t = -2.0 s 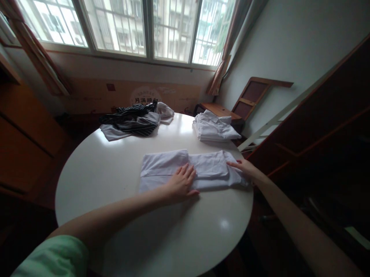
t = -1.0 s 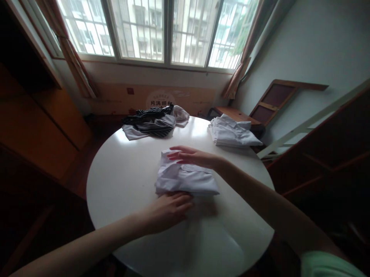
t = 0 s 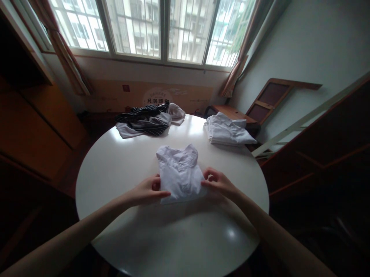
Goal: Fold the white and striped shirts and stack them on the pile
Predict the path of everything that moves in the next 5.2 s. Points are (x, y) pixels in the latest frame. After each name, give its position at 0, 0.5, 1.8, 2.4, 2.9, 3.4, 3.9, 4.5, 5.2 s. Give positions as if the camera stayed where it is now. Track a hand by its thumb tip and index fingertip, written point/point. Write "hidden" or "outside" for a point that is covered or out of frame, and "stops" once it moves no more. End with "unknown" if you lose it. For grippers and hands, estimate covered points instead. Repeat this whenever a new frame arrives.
white collared shirt: (180, 174) (181, 173) (181, 183) (180, 185) (181, 182) (180, 183) (182, 180) (182, 177) (180, 172)
left hand: (170, 193)/(170, 191) (163, 186)/(161, 187) (166, 153)/(166, 152) (166, 155)/(171, 154) (169, 149)/(162, 160) (163, 156)/(162, 159) (161, 144)/(162, 145) (162, 144)/(162, 142) (162, 146)/(164, 146)
right hand: (201, 183)/(205, 181) (204, 190)/(199, 189) (199, 162)/(198, 161) (192, 160)/(188, 157) (203, 155)/(198, 158) (196, 163)/(201, 158) (202, 149)/(200, 152) (203, 148)/(201, 147) (204, 150)/(202, 146)

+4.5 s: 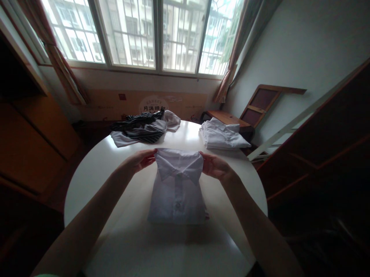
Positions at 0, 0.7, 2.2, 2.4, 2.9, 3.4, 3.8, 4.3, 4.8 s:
left hand: (156, 151)/(156, 150) (157, 154)/(159, 154) (163, 162)/(160, 162) (162, 155)/(157, 158) (166, 158)/(165, 157) (164, 157)/(159, 158) (165, 157)/(162, 153) (165, 158)/(163, 155) (163, 157)/(159, 154)
right hand: (198, 154)/(195, 153) (199, 156)/(196, 153) (191, 164)/(194, 166) (195, 161)/(196, 162) (190, 161)/(188, 159) (190, 159)/(194, 160) (193, 159)/(196, 163) (191, 160)/(194, 160) (188, 160)/(190, 157)

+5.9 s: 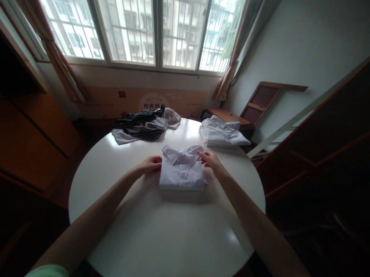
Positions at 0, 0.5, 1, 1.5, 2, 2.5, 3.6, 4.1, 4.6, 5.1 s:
white collared shirt: (182, 168) (181, 171) (181, 170) (182, 170) (182, 171) (182, 171) (181, 178) (180, 174) stops
left hand: (167, 164)/(165, 164) (166, 180)/(165, 182) (164, 175)/(162, 175) (165, 176)/(162, 173) (166, 171)/(165, 176) (165, 177)/(159, 177) (167, 155)/(166, 156) (167, 151)/(164, 148) (185, 168)/(181, 155) (182, 168)/(181, 155)
right hand: (196, 153)/(200, 158) (198, 186)/(195, 185) (199, 182)/(195, 177) (207, 169)/(205, 177) (201, 177)/(205, 180) (201, 180)/(207, 177) (197, 157)/(199, 158) (194, 154)/(195, 152) (194, 153)/(194, 149) (179, 179)/(181, 163)

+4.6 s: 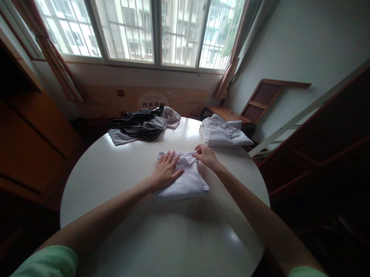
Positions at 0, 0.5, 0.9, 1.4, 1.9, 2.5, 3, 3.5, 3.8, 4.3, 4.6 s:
white collared shirt: (181, 177) (179, 177) (180, 178) (181, 178) (179, 177) (182, 179) (213, 154) (229, 127) stops
left hand: (184, 171)/(181, 156) (181, 170)/(180, 156) (181, 168)/(180, 157) (174, 163)/(167, 152) (167, 160)/(168, 162) (167, 159)/(174, 160) (175, 167)/(182, 169) (178, 172)/(182, 174) stops
right hand: (194, 154)/(194, 150) (178, 182)/(180, 165) (185, 160)/(185, 161) (187, 161)/(192, 153) (194, 175)/(196, 165) (199, 186)/(192, 175) (224, 146)/(216, 147) (241, 128)/(239, 128) (243, 122)/(253, 116) (217, 126)/(223, 123) (181, 133)/(180, 126)

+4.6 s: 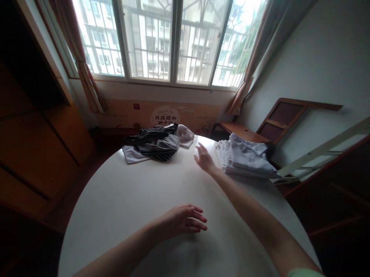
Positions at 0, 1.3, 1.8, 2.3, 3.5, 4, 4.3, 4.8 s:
black striped shirt: (154, 143) (158, 151) (175, 178) (187, 189) (220, 265) (185, 239) stops
left hand: (196, 210)/(202, 213) (151, 173)/(150, 168) (147, 164)/(144, 159) (146, 167)/(151, 163) outside (159, 179)/(160, 178) stops
right hand: (196, 156)/(195, 147) (170, 176)/(172, 178) (228, 192)/(228, 194) (217, 199)/(216, 187) (216, 209)/(210, 197) (217, 228)/(220, 235) (224, 214)/(224, 227) (221, 207)/(219, 208)

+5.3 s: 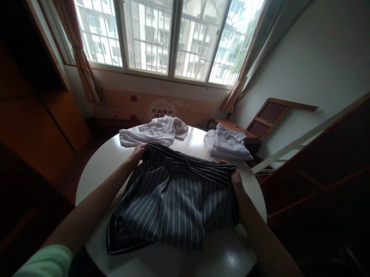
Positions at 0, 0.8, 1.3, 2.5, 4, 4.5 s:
black striped shirt: (175, 196) (173, 201) (176, 199) (176, 196) (195, 205) (213, 199)
left hand: (150, 147)/(152, 149) (160, 161)/(161, 156) (148, 155)/(147, 153) (149, 145)/(147, 145) (184, 174)/(188, 174) (171, 215)/(168, 210)
right hand: (226, 163)/(218, 163) (205, 175)/(204, 174) (238, 160)/(242, 158) (221, 167)/(223, 166) (238, 163)/(229, 163) (276, 161)/(272, 159)

